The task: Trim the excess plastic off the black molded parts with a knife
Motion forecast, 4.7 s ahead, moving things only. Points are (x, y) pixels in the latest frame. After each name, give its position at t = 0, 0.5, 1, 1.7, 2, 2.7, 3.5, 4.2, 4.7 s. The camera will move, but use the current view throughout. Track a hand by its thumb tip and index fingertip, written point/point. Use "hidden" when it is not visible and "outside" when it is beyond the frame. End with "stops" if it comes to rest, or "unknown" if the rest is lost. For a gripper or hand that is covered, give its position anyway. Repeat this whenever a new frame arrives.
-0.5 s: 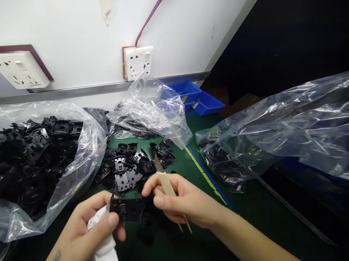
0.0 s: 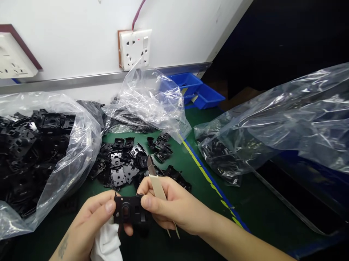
beige-handled utility knife: (159, 191) (157, 192) (155, 194) (159, 191) (156, 192) (164, 184) (159, 193) (155, 201) (178, 189)
white cloth: (107, 241) (109, 245) (110, 248) (112, 238) (118, 233) (114, 229) (103, 224) (101, 231) (103, 228)
black molded plastic part: (131, 210) (129, 213) (126, 213) (135, 212) (142, 219) (132, 201) (114, 209) (131, 216) (134, 214)
right hand: (139, 201)/(144, 199) (141, 203)/(144, 203) (136, 200)/(142, 200) (139, 203)/(145, 202) (147, 200)/(150, 207) (142, 190)/(145, 192) unknown

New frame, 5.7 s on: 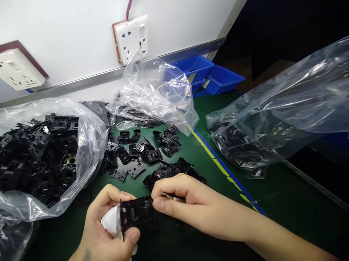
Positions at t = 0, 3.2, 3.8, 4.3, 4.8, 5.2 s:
beige-handled utility knife: (171, 196) hidden hidden (176, 196) (180, 179) (144, 160)
white cloth: (113, 223) outside (31, 225) (100, 178) (119, 208) (100, 220)
black molded plastic part: (139, 214) (3, 229) hidden hidden hidden hidden
left hand: (142, 227)/(129, 202) outside (26, 178)/(35, 162) (125, 153)/(120, 140) (105, 198)/(109, 178) (81, 213)/(80, 196)

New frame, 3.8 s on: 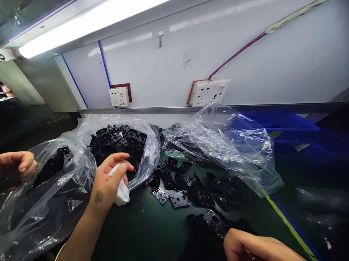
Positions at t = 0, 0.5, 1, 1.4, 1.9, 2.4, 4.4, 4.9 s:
beige-handled utility knife: hidden (249, 251) (256, 236) (200, 194) (168, 179) (294, 209) hidden hidden
white cloth: (121, 188) (144, 186) (159, 225) (135, 223) (139, 222) (144, 228) (182, 226) (176, 220)
left hand: (128, 159)/(128, 152) (174, 177)/(172, 163) (149, 206)/(153, 191) (123, 206)/(124, 192) (134, 211)/(139, 201) (140, 214)/(147, 203) (198, 228)/(200, 240) unknown

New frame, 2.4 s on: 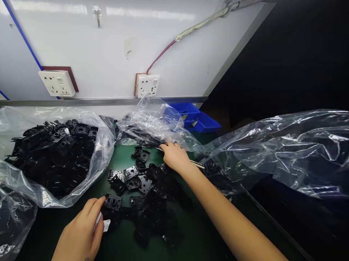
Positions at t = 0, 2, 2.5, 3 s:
beige-handled utility knife: (191, 162) hidden hidden (171, 192)
white cloth: (104, 223) (131, 206) (126, 204) (120, 202)
left hand: (97, 213)/(106, 197) (142, 201)/(143, 210) unknown

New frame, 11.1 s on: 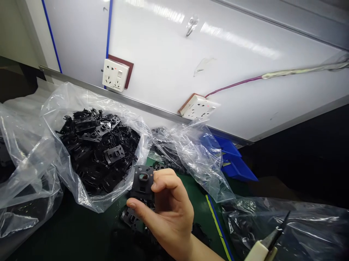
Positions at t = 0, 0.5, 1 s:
black molded plastic part: (142, 184) (142, 188) (145, 191)
right hand: (131, 195)/(153, 192) (131, 198)/(152, 200) (134, 201)/(154, 202)

